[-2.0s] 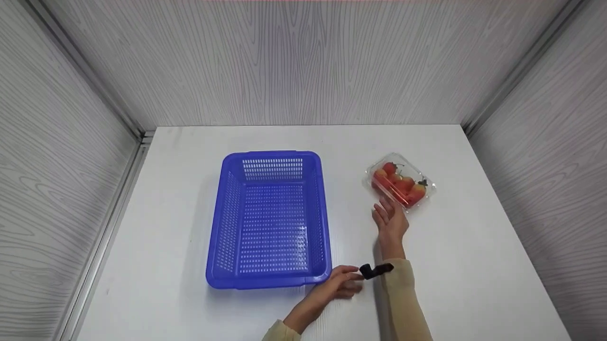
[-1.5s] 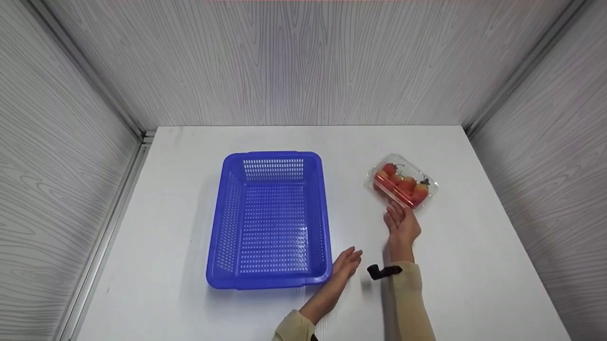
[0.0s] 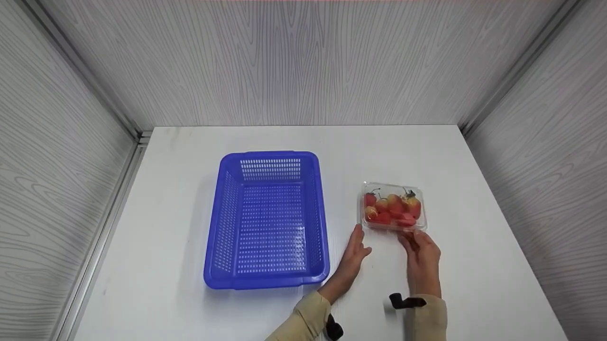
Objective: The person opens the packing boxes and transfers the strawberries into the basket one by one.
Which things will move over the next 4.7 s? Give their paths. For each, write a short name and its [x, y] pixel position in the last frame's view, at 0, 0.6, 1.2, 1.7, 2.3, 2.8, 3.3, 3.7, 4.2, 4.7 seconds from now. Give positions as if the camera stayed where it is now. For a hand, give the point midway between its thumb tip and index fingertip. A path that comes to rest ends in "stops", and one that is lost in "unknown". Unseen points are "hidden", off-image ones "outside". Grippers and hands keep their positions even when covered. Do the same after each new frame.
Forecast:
clear plastic strawberry box: [393, 207] [391, 212] [395, 216] [393, 215] [391, 214] [393, 216] [393, 216] [393, 214] [395, 217] [398, 226]
right hand: [410, 224] [411, 226] [418, 223] [418, 214] [412, 200] [429, 213] [406, 245] [385, 235] [396, 240] [415, 243]

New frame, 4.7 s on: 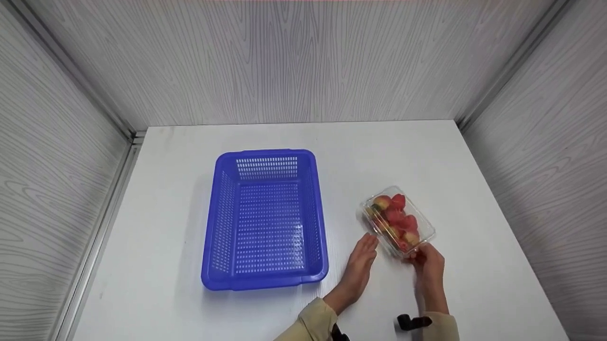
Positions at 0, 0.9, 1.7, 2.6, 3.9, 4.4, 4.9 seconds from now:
clear plastic strawberry box: [396, 223] [397, 220] [392, 212] stops
left hand: [367, 238] [364, 239] [366, 237] [367, 231] [365, 229] [365, 231] [408, 238]
right hand: [414, 240] [426, 222] [421, 206] [370, 228] [364, 228] [374, 234] [419, 235]

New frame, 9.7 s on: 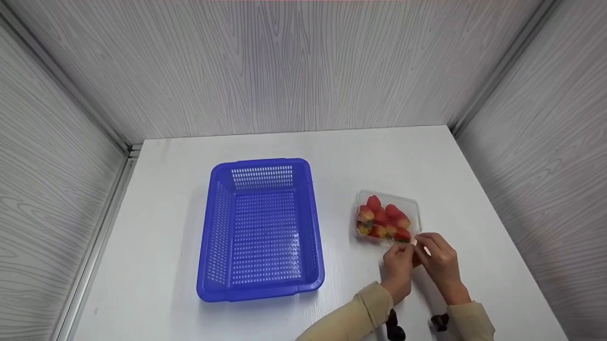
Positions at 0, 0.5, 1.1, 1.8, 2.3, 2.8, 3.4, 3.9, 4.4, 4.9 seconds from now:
left hand: [410, 240] [402, 240] [386, 240] [389, 248] [386, 249] [389, 259] [363, 272] [258, 215] [200, 207] [202, 215]
right hand: [412, 234] [428, 215] [423, 195] [416, 190] [414, 193] [411, 193] [398, 191] [374, 201] [366, 207] [365, 208]

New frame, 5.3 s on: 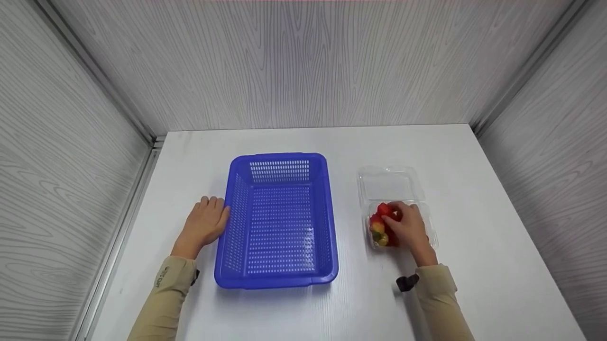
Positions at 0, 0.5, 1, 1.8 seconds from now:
red strawberry: [396, 213] [390, 202] [379, 190] hidden
right hand: [381, 206] [384, 199] [373, 185] unknown

